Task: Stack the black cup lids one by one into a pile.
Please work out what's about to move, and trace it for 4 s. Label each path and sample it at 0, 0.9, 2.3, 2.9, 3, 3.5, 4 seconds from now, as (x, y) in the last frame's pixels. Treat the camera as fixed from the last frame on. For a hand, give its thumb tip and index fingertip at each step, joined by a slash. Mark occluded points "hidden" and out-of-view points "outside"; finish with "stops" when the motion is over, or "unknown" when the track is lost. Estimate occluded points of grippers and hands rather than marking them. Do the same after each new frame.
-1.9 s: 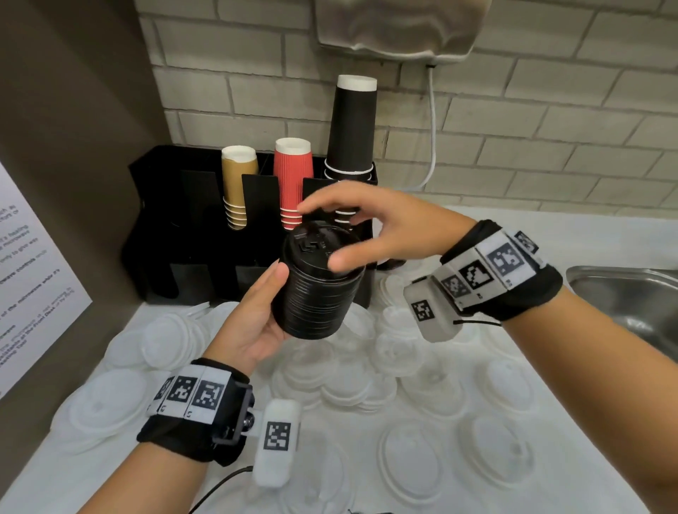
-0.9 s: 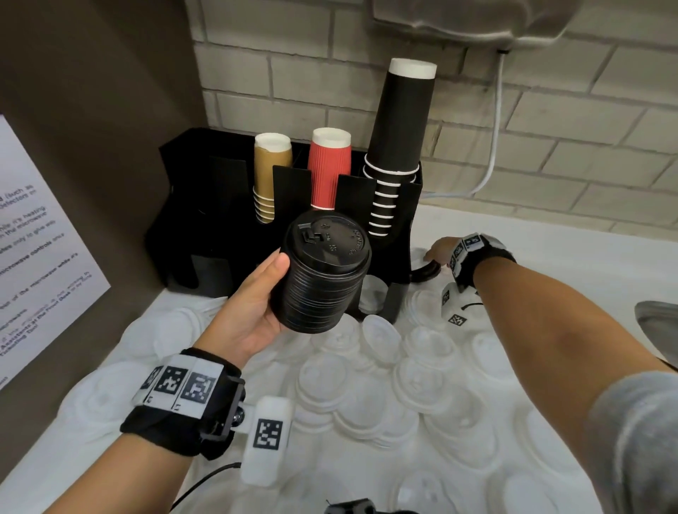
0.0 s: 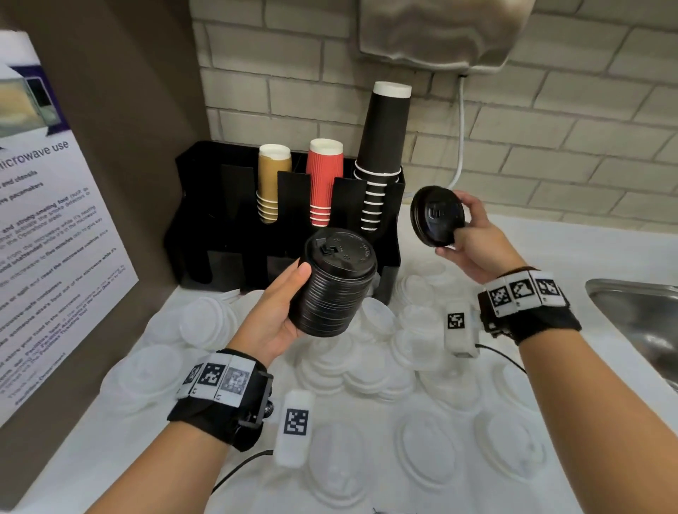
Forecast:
stack of black cup lids: (332, 282) (306, 302) (121, 284) (101, 258) (102, 256) (109, 253) (121, 259)
black cup lid: (436, 216) (327, 262) hidden hidden hidden hidden hidden
left hand: (313, 266)/(331, 262) (294, 277)/(313, 267) (94, 236)/(153, 244) (52, 214)/(124, 231) (52, 212)/(121, 228) (60, 209)/(130, 225) (72, 212)/(139, 230)
right hand: (451, 245)/(449, 195) (337, 292)/(332, 247) (214, 346)/(211, 320) (113, 389)/(112, 367) (142, 368)/(140, 343) (171, 442)/(139, 406) (186, 426)/(166, 401)

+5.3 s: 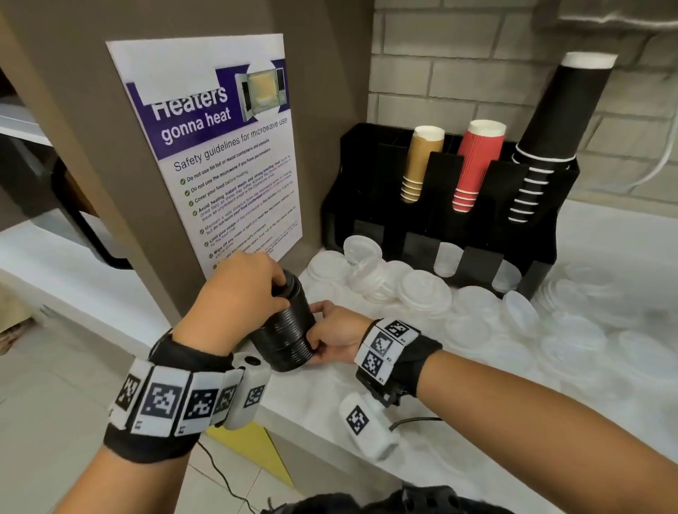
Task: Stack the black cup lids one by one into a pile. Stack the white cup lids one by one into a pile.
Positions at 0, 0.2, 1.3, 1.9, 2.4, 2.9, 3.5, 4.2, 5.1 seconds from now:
stack of black cup lids: (283, 325) (282, 326) (276, 292) stops
stack of white cup lids: (448, 259) (448, 259) (448, 259) (446, 264) (450, 227) (395, 266) (325, 241) (326, 225) (370, 263)
left hand: (286, 299)/(284, 282) (286, 305)/(289, 281) (355, 225)/(366, 231) (373, 249)/(388, 251) (387, 249)/(401, 248) (400, 253)/(383, 218) (328, 246)/(334, 211) (342, 222)/(334, 193) (353, 221)/(387, 221)
right hand: (311, 350)/(298, 319) (308, 346)/(303, 313) (398, 223)/(395, 221) (436, 245)/(441, 242) (459, 211)/(467, 202) (414, 255)/(416, 262) (348, 342)/(354, 314) (374, 295)/(379, 252) (374, 283)/(381, 231)

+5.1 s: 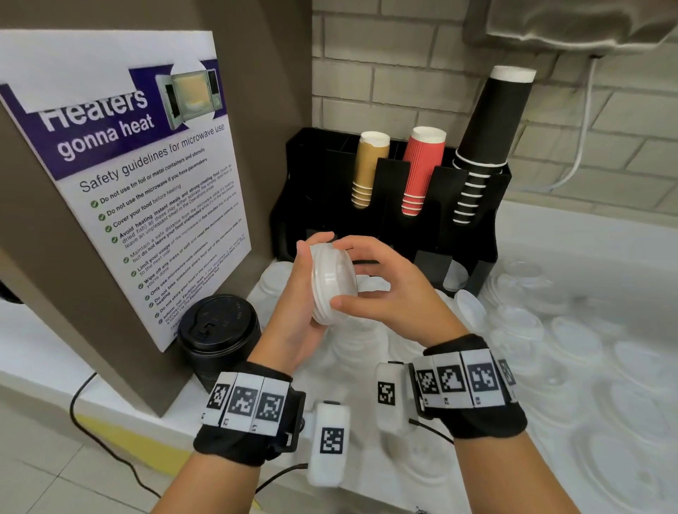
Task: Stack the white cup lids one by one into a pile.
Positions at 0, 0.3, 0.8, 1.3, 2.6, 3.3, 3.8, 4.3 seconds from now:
stack of white cup lids: (326, 283) (322, 276) (253, 252) (250, 247) (335, 284) (277, 250) (246, 249) (245, 248)
white cup lid: hidden hidden (281, 318) (279, 315) (353, 281) hidden hidden hidden
white cup lid: hidden hidden hidden hidden hidden hidden (262, 306) (268, 294)
left hand: (305, 238)/(340, 233) (334, 249)/(335, 231) (254, 225)/(259, 206) (252, 219)/(256, 200) (326, 247)/(339, 237) (280, 225)/(279, 209) (249, 223)/(248, 203) (247, 220)/(249, 203)
right hand: (331, 301)/(335, 245) (327, 287)/(329, 233) (313, 320)/(295, 324) (290, 357)/(291, 308) (346, 293)/(345, 244) (322, 242)/(312, 233) (258, 339)/(260, 286) (269, 305)/(273, 281)

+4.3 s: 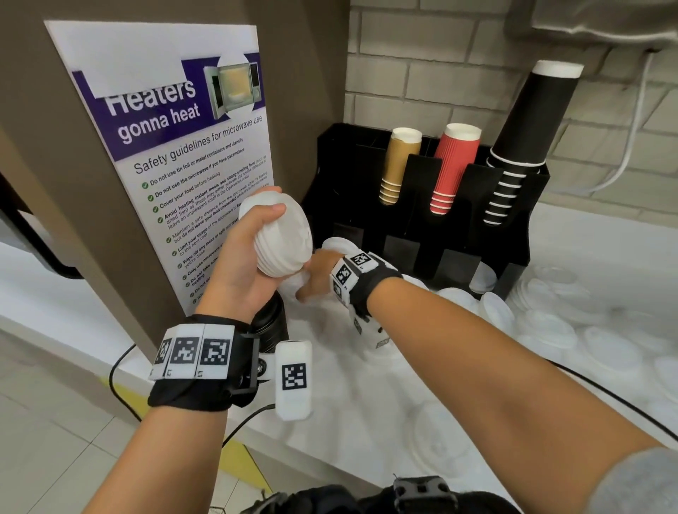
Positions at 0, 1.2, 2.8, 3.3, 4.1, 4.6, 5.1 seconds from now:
stack of white cup lids: (278, 234) (346, 263) (290, 211) (285, 211) (328, 215) (376, 255) (376, 261)
white cup lid: (293, 284) (395, 261) hidden hidden hidden hidden hidden
white cup lid: hidden hidden hidden hidden (370, 226) (399, 257) (393, 263)
left hand: (280, 208)/(283, 192) (359, 241)/(353, 223) (294, 179)/(298, 176) (290, 181)/(295, 172) (342, 198)/(335, 177) (396, 232)/(392, 208) (403, 243)/(392, 217)
right hand: (294, 295)/(298, 272) (383, 251)/(389, 229) (293, 269)/(295, 278) unknown

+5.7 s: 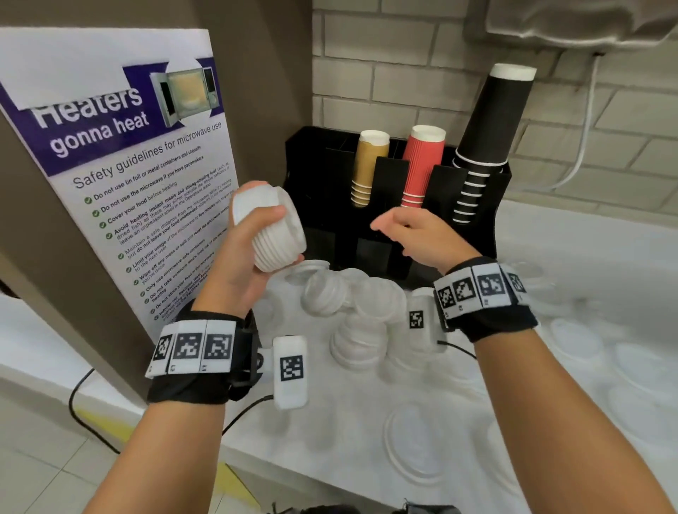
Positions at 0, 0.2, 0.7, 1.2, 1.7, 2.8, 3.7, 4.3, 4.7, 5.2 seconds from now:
stack of white cup lids: (271, 228) (268, 227) (268, 231) (279, 232) (288, 240) (264, 238) (270, 233) (276, 237) (272, 235) (245, 230)
white cup lid: (324, 293) (324, 293) (321, 291) (319, 291) (351, 253) (327, 290) stops
white cup lid: hidden hidden hidden hidden hidden hidden (334, 270) (393, 285) hidden hidden
left hand: (281, 211)/(273, 188) (278, 211)/(268, 186) (279, 214)/(270, 189) (290, 217)/(280, 191) (297, 223)/(287, 200) (269, 210)/(263, 196) (275, 208)/(267, 194) (282, 210)/(273, 195) (277, 210)/(268, 194) (251, 204)/(242, 187)
right hand: (380, 220)/(368, 225) (348, 274)/(352, 266) (298, 306)/(304, 268) (327, 303)/(324, 271) (342, 282)/(348, 225) (328, 326)/(315, 275) (340, 301)/(319, 260) (413, 315)/(379, 279) (349, 269)/(340, 254) (344, 282)/(333, 264)

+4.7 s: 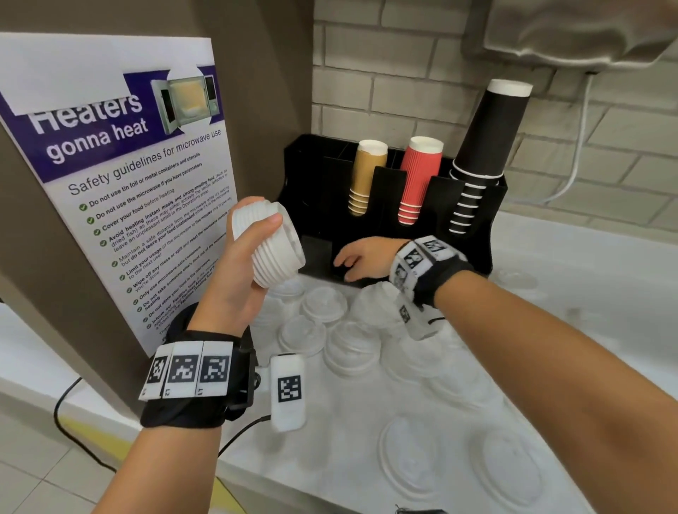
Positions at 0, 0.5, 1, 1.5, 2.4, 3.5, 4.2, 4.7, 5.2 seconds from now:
stack of white cup lids: (270, 244) (243, 239) (239, 242) (256, 244) (268, 255) (333, 308) (304, 272) (329, 296) (367, 306)
white cup lid: (353, 342) (353, 342) (353, 342) (354, 336) (356, 289) (354, 305) hidden hidden hidden
white cup lid: hidden hidden hidden (351, 365) (351, 365) (351, 365) (346, 364) (375, 299) (397, 312)
left hand: (276, 219)/(267, 202) (250, 213)/(241, 195) (247, 217)/(239, 200) (266, 219)/(255, 200) (278, 231)/(270, 213) (356, 292)/(346, 261) (313, 255)/(310, 234) (344, 279)/(338, 254) (387, 293)/(378, 266)
right hand: (346, 278)/(337, 263) (341, 291)/(329, 272) (327, 318)/(315, 287) (369, 359)/(336, 319) (352, 286)/(333, 269) (347, 315)/(342, 266) (356, 386)/(331, 344) (376, 307)/(374, 264) (393, 318)/(390, 269)

